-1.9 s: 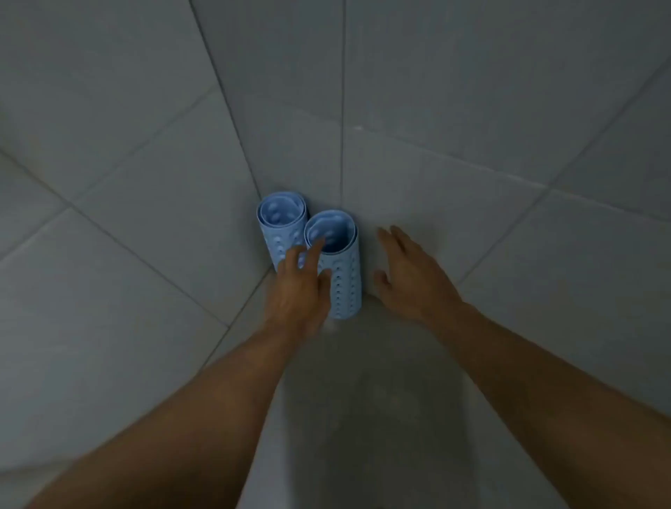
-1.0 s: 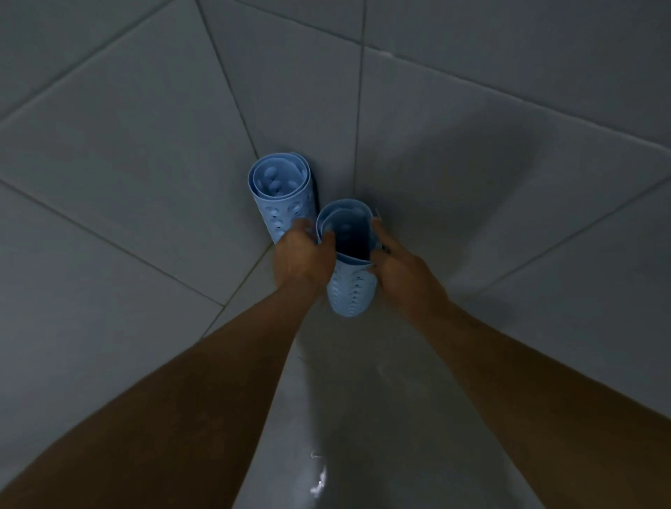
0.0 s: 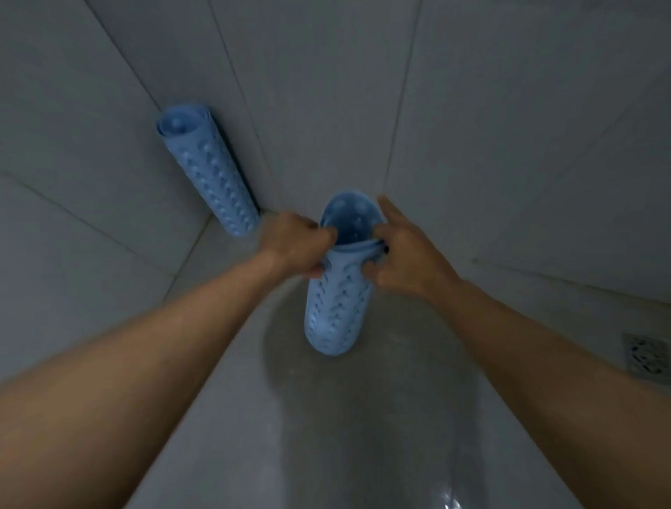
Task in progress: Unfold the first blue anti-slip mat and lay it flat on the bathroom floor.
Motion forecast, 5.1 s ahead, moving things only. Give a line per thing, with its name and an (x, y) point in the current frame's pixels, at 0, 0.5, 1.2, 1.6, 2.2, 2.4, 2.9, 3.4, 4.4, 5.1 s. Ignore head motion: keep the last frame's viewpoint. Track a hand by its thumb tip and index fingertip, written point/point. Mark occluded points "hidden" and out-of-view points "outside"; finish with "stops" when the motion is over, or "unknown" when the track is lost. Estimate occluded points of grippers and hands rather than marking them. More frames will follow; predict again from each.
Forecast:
blue anti-slip mat: (342, 277) (390, 313) (392, 324) (382, 340) (387, 344) (391, 344) (394, 339) (404, 354) (389, 349) (393, 352)
left hand: (330, 233)/(329, 247) (355, 287)/(374, 271) (401, 298)/(397, 275) (409, 298)/(403, 285) (398, 316)/(413, 294) (400, 314)/(411, 297) (392, 321)/(383, 305) (396, 332)/(398, 323) (350, 343)/(352, 332) (362, 347)/(356, 322)
right hand: (364, 263)/(369, 256) (416, 291)/(426, 287) (426, 282)/(423, 280) (434, 289)/(407, 280) (441, 285)/(419, 292) (423, 296)/(409, 300) (419, 305)/(446, 303) (413, 325)/(451, 311) (398, 332)/(432, 306) (395, 354)/(435, 321)

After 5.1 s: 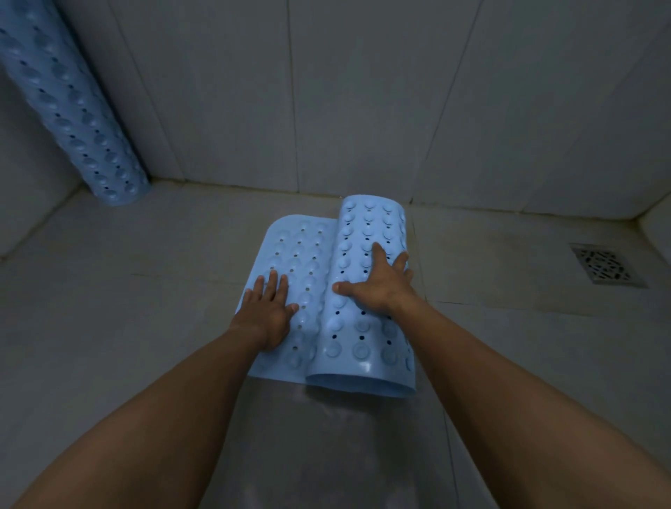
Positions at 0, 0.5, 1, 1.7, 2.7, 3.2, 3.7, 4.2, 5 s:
blue anti-slip mat: (333, 294) (345, 300) (350, 299) (376, 303) (383, 300) (370, 297) (364, 300) (373, 306) (393, 308)
left hand: (293, 302)/(282, 274) (322, 307)/(304, 278) (326, 309)/(319, 279) (381, 336)/(367, 302) (424, 335)/(404, 304) (415, 333)/(394, 299) (430, 327)/(405, 296) (459, 337)/(452, 303) (393, 314)/(361, 285)
right hand: (334, 285)/(378, 241) (379, 282)/(402, 251) (377, 297)/(405, 263) (428, 308)/(439, 283) (431, 334)/(455, 299) (421, 337)/(443, 302) (471, 336)/(500, 310) (540, 339)/(535, 317) (464, 343)/(485, 308)

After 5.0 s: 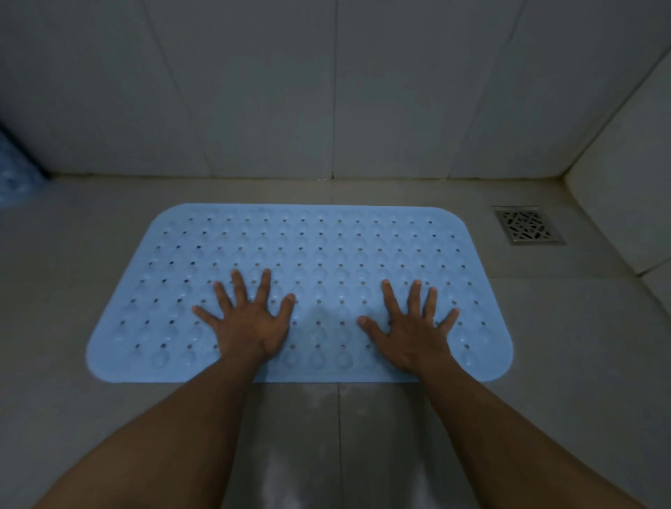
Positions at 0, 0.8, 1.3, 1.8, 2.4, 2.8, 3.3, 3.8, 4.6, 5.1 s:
left hand: (290, 294)/(262, 268) (264, 285)/(242, 261) (200, 230)/(199, 207) (195, 235)/(194, 215) (207, 228)/(198, 203) (206, 226)/(199, 203) (210, 223)/(202, 202) (333, 226)/(329, 206) (337, 225)/(331, 204) (312, 225)/(305, 204)
right hand: (364, 317)/(390, 280) (338, 302)/(368, 268) (238, 232)/(255, 208) (230, 235)/(244, 213) (228, 228)/(239, 206) (231, 226)/(241, 205) (247, 226)/(257, 204) (363, 220)/(373, 203) (370, 221)/(373, 204) (356, 218)/(372, 199)

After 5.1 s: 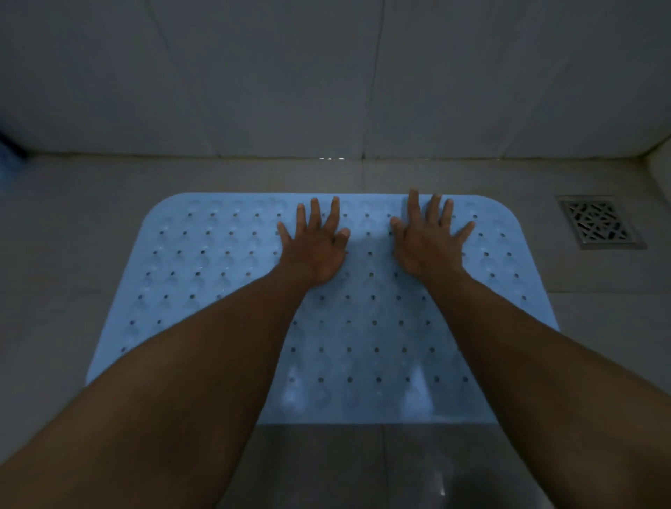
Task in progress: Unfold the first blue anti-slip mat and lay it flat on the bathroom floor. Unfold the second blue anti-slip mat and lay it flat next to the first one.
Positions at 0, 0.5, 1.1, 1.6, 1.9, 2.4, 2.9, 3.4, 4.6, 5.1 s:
blue anti-slip mat: (7, 163) (7, 163) (7, 163) (7, 163) (7, 163) (7, 163) (7, 163) (7, 163) (7, 163) outside
left hand: (344, 228)/(334, 200) (209, 318)/(206, 284) (209, 316)/(206, 281) (291, 319)/(285, 278) (399, 322)/(387, 283) (408, 322)/(392, 281) (407, 314)/(387, 274) (221, 268)/(200, 225) outside outside
right hand: (397, 219)/(417, 193) (235, 320)/(250, 284) (237, 318)/(247, 283) (331, 315)/(339, 277) (431, 313)/(441, 276) (437, 315)/(454, 277) (437, 316)/(455, 278) (310, 266)/(331, 195) outside outside

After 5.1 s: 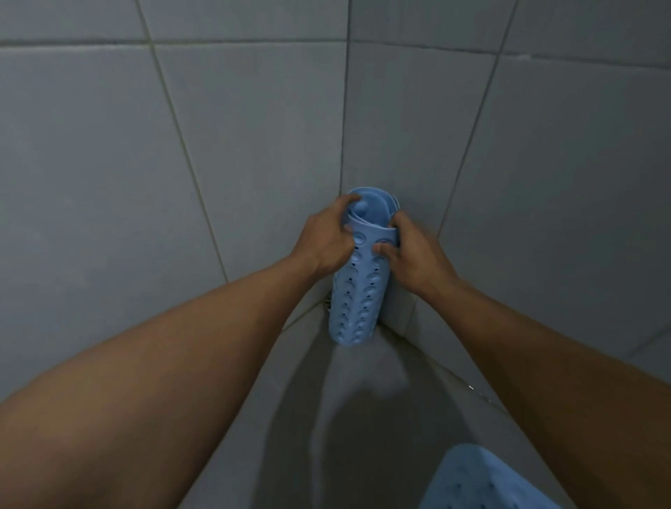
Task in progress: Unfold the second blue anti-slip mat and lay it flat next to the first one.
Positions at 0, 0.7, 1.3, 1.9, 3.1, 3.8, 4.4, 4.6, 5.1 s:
blue anti-slip mat: (362, 271) (356, 349) outside outside outside outside outside outside outside
left hand: (348, 231)/(359, 205) (316, 384)/(299, 326) unknown
right hand: (378, 243)/(386, 233) (362, 412)/(399, 397) unknown

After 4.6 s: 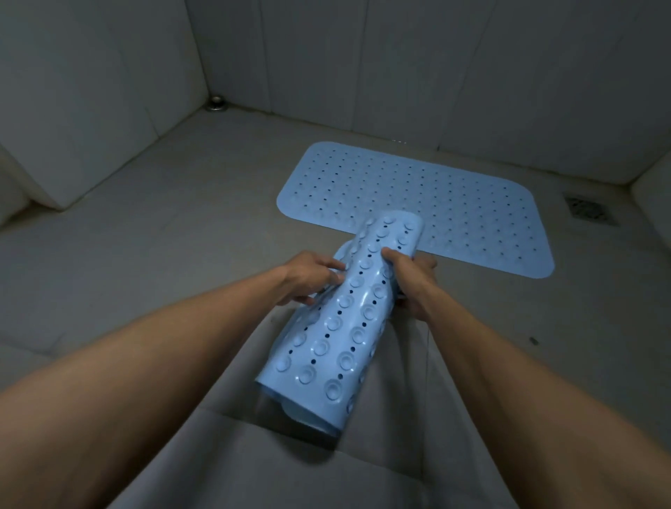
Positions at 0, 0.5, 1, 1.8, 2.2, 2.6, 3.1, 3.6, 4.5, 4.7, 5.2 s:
blue anti-slip mat: (342, 318) (350, 324) (365, 333) (372, 337) (378, 341) (384, 343) (402, 354) (395, 337) (348, 319) (354, 321) (358, 324)
left hand: (344, 275)/(348, 267) (344, 276)/(340, 287) (354, 295)/(363, 287) (335, 333)/(330, 297) (366, 325)/(363, 298) (358, 326)/(353, 296) (396, 342)/(388, 311) (372, 330)/(365, 298) (326, 307)/(319, 278) (351, 310)/(343, 280) (393, 325)/(384, 294)
right hand: (380, 250)/(405, 260) (392, 262)/(419, 268) (373, 274)/(430, 279) (367, 311)/(426, 264) (400, 321)/(441, 273) (391, 328)/(465, 291) (422, 334)/(483, 307) (418, 329)/(473, 280) (411, 322)/(425, 280) (420, 325)/(430, 287) (443, 344)/(459, 298)

